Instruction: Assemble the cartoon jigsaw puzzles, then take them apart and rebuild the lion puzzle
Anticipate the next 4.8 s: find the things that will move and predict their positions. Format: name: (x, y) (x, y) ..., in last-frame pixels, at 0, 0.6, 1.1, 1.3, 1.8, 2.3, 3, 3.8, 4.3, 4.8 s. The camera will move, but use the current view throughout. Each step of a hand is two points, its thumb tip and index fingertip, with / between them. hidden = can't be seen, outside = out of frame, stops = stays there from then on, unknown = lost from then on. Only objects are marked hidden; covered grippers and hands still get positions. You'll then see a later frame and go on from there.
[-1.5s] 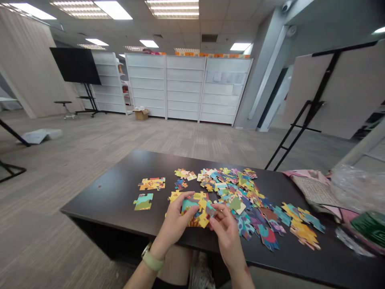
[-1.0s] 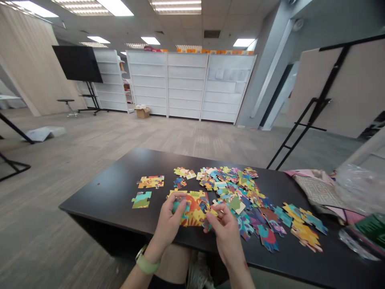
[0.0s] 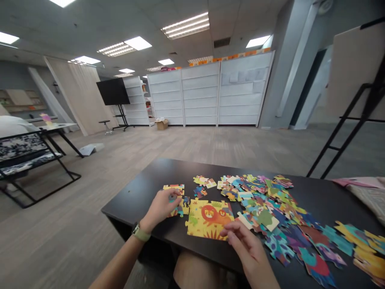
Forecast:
teal puzzle piece with orange leaves: (174, 209) (177, 206) (181, 207) (180, 207) (172, 204) (179, 211) (180, 230) (153, 216) stops
orange and yellow puzzle strip: (174, 189) (174, 189) (174, 189) (174, 189) (174, 189) (174, 189) (174, 189) (174, 189) (176, 189) (183, 189)
left hand: (179, 197)/(180, 196) (186, 210)/(187, 204) (189, 212)/(189, 210) (188, 212)/(193, 208) (176, 192)/(181, 189) (180, 224)/(183, 200) (182, 245)/(179, 238) (156, 210)/(155, 215) (177, 193)/(180, 187) (186, 193)/(188, 189)
right hand: (229, 231)/(223, 230) (229, 232)/(224, 234) (208, 246)/(202, 226) (205, 249)/(198, 227) (205, 248)/(198, 227) (205, 247)/(199, 226) (204, 247)/(200, 226) (203, 241)/(201, 220) stops

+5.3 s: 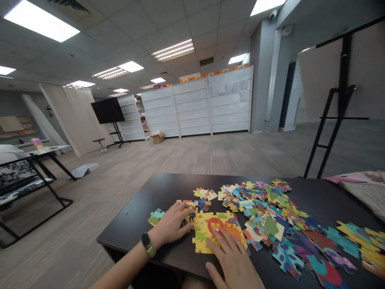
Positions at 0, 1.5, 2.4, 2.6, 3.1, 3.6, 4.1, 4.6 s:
teal and green puzzle piece: (156, 217) (156, 217) (156, 217) (157, 216) (158, 214) (156, 210) (181, 231) (182, 228)
orange and yellow puzzle strip: (189, 206) (180, 204) stops
left hand: (194, 223)/(197, 212) (181, 220)/(185, 210) (185, 219)/(189, 216) (179, 204)/(181, 206) (158, 228)/(158, 210) (153, 208)/(153, 205) (176, 228)/(179, 226) (188, 256)/(190, 234)
right hand: (210, 264)/(206, 240) (201, 217)/(203, 202) (201, 224)/(202, 216) (202, 224)/(203, 215) (203, 213)/(203, 210) stops

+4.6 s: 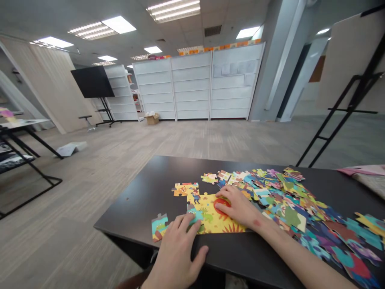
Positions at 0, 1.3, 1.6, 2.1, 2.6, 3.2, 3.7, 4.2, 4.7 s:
teal puzzle piece with orange leaves: (159, 228) (161, 226) (160, 225) (143, 208) stops
teal and green puzzle piece: (196, 218) (176, 223) (176, 223) (181, 225) (186, 223) (179, 223) (187, 232) (188, 231) (175, 222)
left hand: (205, 248)/(205, 225) (173, 242)/(173, 211) (155, 235)/(160, 212) (178, 241)/(186, 229) (183, 234)/(193, 228) (178, 233)/(180, 213) (189, 246)/(190, 230) (186, 245)/(186, 232) (173, 234)/(174, 207)

